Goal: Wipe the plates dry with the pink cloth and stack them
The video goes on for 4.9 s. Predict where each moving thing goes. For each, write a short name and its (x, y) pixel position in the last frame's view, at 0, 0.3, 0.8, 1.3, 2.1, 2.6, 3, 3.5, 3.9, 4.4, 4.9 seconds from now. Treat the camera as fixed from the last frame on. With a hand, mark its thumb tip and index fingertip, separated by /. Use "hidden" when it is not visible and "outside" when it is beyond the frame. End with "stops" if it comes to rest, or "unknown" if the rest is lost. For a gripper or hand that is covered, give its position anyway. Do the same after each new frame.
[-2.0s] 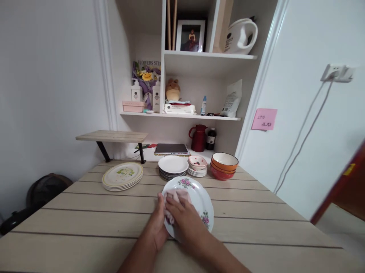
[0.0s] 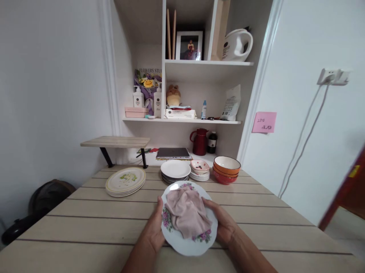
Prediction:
white plate with purple flowers: (189, 218) (190, 226) (192, 211) (193, 210) (187, 212) (185, 215) (189, 209) (189, 212) (182, 221) (191, 208) (183, 222)
pink cloth: (188, 212) (188, 212) (188, 212) (202, 207) (181, 200) (203, 212) (201, 218) (183, 209) (200, 210) (185, 210) (183, 196)
left hand: (164, 198)/(182, 198) (170, 199)/(181, 203) (165, 203)/(167, 188) (187, 212)/(200, 199) (188, 208)/(184, 190) (199, 219)/(205, 200) (197, 231)/(202, 210) (187, 216)/(184, 196) (200, 220)/(204, 200) (187, 222)/(183, 202) (187, 205)/(183, 187)
right hand: (200, 201)/(190, 202) (203, 210)/(191, 210) (208, 204)/(195, 203) (210, 202)/(197, 198) (207, 200)/(192, 199) (205, 200)/(191, 203) (208, 199)/(193, 202) (208, 199)/(191, 198) (203, 202)/(189, 202) (211, 198)/(194, 198) (204, 201)/(188, 202)

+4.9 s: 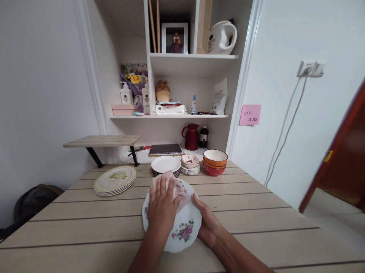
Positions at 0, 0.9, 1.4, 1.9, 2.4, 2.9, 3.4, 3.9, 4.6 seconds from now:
white plate with purple flowers: (172, 215) (177, 205) (174, 214) (174, 209) (174, 207) (176, 209) (175, 208) (177, 216) (203, 191)
pink cloth: (169, 190) (171, 204) (179, 197) (183, 214) (174, 206) (172, 192) (188, 208) (169, 197) (159, 205)
left hand: (176, 198)/(172, 181) (180, 212)/(173, 193) (184, 206)/(184, 186) (191, 225)/(187, 201) (185, 216)/(179, 195) (180, 199)/(176, 182) (192, 215)/(192, 193) (172, 205)/(173, 191) (156, 209)/(159, 200)
right hand: (192, 193)/(177, 195) (195, 191)/(180, 193) (193, 193)/(180, 194) (194, 191)/(178, 195) (194, 190)/(178, 195) (194, 191)/(181, 192) (193, 192)/(181, 192) (195, 194)/(182, 198) (212, 184)/(212, 180)

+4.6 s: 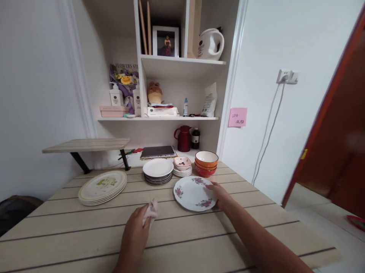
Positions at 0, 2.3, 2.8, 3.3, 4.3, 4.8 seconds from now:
pink cloth: (151, 212) hidden hidden hidden (114, 211) (162, 220)
yellow-rimmed cream plate: (103, 186) hidden (110, 197) (124, 199) (161, 203) (158, 214)

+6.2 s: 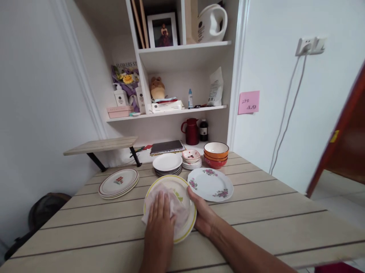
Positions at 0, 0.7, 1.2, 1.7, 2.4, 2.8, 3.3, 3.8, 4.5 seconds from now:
pink cloth: (164, 206) (180, 211) (169, 221) (174, 202) (170, 200) (178, 217) (160, 209) (167, 192) (173, 201)
yellow-rimmed cream plate: (170, 209) (168, 212) (167, 211) (165, 231) (166, 214) (167, 209) (176, 198) (164, 226) (164, 216)
left hand: (167, 214)/(167, 196) (176, 220)/(181, 199) (170, 233)/(178, 211) (174, 211)/(178, 190) (169, 209)/(170, 190) (176, 222)/(177, 202) (164, 210)/(158, 197) (170, 197)/(170, 181) (174, 207)/(167, 192)
right hand: (186, 187)/(172, 192) (185, 187)/(170, 195) (186, 188)/(169, 197) (181, 194)/(167, 202) (184, 189)/(168, 196) (185, 187)/(170, 192) (189, 186)/(176, 187) (180, 192)/(165, 199) (182, 190)/(165, 199)

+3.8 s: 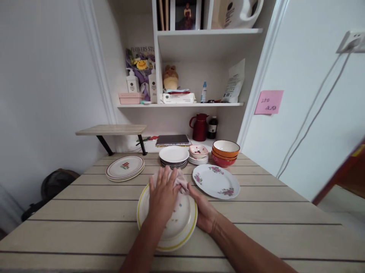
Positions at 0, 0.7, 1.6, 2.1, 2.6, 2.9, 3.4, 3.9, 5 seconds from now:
pink cloth: (172, 182) (177, 191) (156, 210) (169, 189) (161, 207) (177, 193) (167, 204) (157, 200) (164, 202)
yellow-rimmed cream plate: (167, 212) (168, 203) (168, 206) (167, 216) (169, 203) (170, 201) (168, 207) (169, 204) (170, 204)
left hand: (175, 187)/(176, 171) (178, 196)/(173, 181) (165, 219)/(172, 199) (174, 198)/(182, 181) (170, 218)/(173, 196) (178, 203)/(181, 183) (170, 214)/(176, 192) (164, 203)/(163, 187) (164, 206)/(158, 186)

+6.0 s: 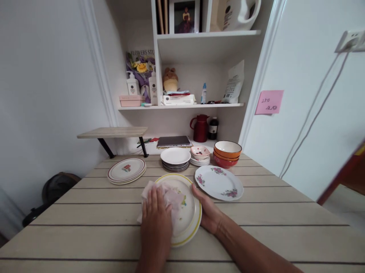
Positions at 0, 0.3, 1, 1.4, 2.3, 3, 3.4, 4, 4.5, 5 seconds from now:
pink cloth: (162, 200) (193, 214) (191, 209) (174, 205) (190, 197) (190, 197) (175, 213) (187, 201) (177, 189) (167, 191)
yellow-rimmed cream plate: (173, 209) (170, 213) (170, 209) (173, 204) (180, 199) (183, 212) (183, 216) (179, 210) stops
left hand: (165, 206)/(161, 189) (189, 222)/(194, 198) (188, 214)/(190, 192) (176, 211)/(168, 192) (154, 178)/(152, 172) (168, 197)/(177, 192) (168, 195)/(179, 194) (162, 193)/(178, 192) (163, 193)/(176, 191) (161, 191)/(174, 188)
right hand: (190, 184)/(173, 191) (189, 186)/(177, 197) (189, 185)/(174, 192) (190, 184)/(173, 191) (196, 181)/(184, 180) (197, 188)/(193, 182) (182, 222)/(168, 208) (196, 216)/(183, 209) (185, 195)/(175, 190) (167, 200)/(162, 196)

